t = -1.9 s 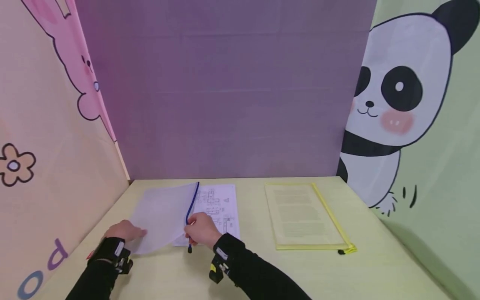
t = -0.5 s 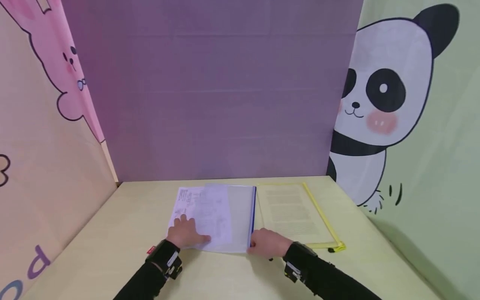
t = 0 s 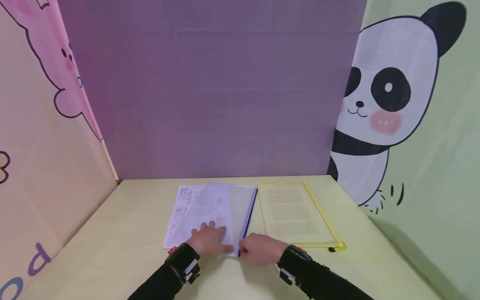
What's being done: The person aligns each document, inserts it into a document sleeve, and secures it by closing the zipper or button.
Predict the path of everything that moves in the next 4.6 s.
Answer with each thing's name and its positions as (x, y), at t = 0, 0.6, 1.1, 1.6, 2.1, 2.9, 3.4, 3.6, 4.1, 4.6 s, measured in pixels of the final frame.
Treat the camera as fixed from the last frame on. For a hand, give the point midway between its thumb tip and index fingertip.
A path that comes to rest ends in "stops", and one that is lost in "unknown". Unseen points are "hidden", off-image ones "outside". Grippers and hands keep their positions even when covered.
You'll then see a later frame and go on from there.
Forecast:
clear document sleeve with blue zipper: (217, 217) (214, 217) (214, 218) (214, 218) (215, 218) (216, 219) (218, 219) (219, 218) (222, 220) (227, 222)
right hand: (246, 255) (238, 259) (236, 263) (238, 258) (239, 250) (240, 254) (241, 254) (242, 253) (246, 248) (245, 251)

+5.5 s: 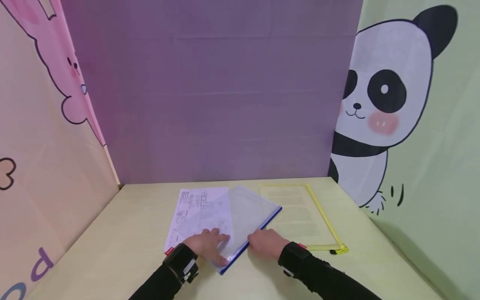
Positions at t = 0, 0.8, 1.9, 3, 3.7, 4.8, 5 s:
right hand: (254, 247) (255, 252) (262, 244) (272, 236) (275, 233) (282, 228) (283, 227)

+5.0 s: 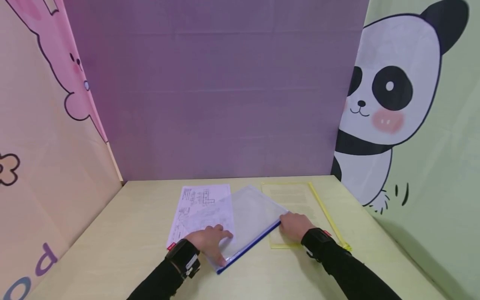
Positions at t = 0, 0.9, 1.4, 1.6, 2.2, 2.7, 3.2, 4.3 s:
white sheet with technical drawings: (203, 214) (203, 214) (203, 214) (203, 214) (203, 214) (203, 214) (203, 215) (176, 178)
right hand: (285, 226) (293, 219) (296, 218) (297, 218) (286, 219) (272, 233) (272, 234) (255, 224)

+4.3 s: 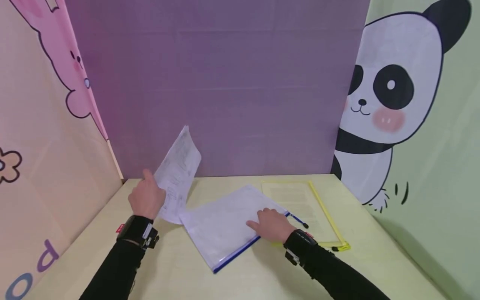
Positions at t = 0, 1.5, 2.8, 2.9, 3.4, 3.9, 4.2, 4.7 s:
clear document sleeve with blue zipper: (233, 225) (232, 231) (204, 218) stops
white sheet with technical drawings: (176, 176) (259, 174) (282, 180) (283, 180) (282, 183) (281, 183) (278, 184) (271, 187)
left hand: (153, 185) (226, 218) (226, 230) (231, 231) (232, 236) (232, 235) stops
right hand: (255, 222) (276, 183) (298, 188) (298, 189) (299, 191) (297, 190) (292, 191) (285, 194)

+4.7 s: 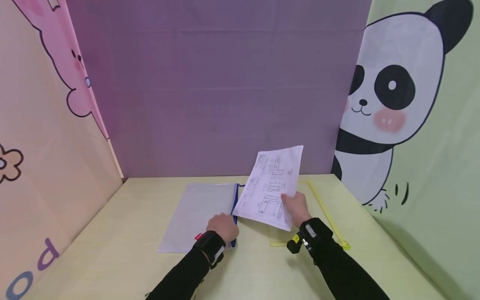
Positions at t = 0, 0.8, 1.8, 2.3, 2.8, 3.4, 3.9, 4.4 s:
white sheet with technical drawings: (271, 187) (269, 191) (262, 212) (261, 213) (257, 213) (253, 214) stops
right hand: (285, 194) (284, 200) (277, 215) (273, 217) (271, 216) (266, 215) (274, 217) (277, 219)

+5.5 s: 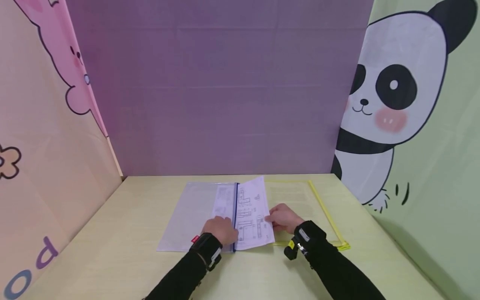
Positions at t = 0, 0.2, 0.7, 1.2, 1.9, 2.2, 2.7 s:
white sheet with technical drawings: (241, 214) (241, 214) (240, 215) (239, 214) (234, 214) (231, 214) (228, 214)
right hand: (266, 219) (266, 218) (269, 219) (268, 218) (262, 219) (259, 219) (256, 220)

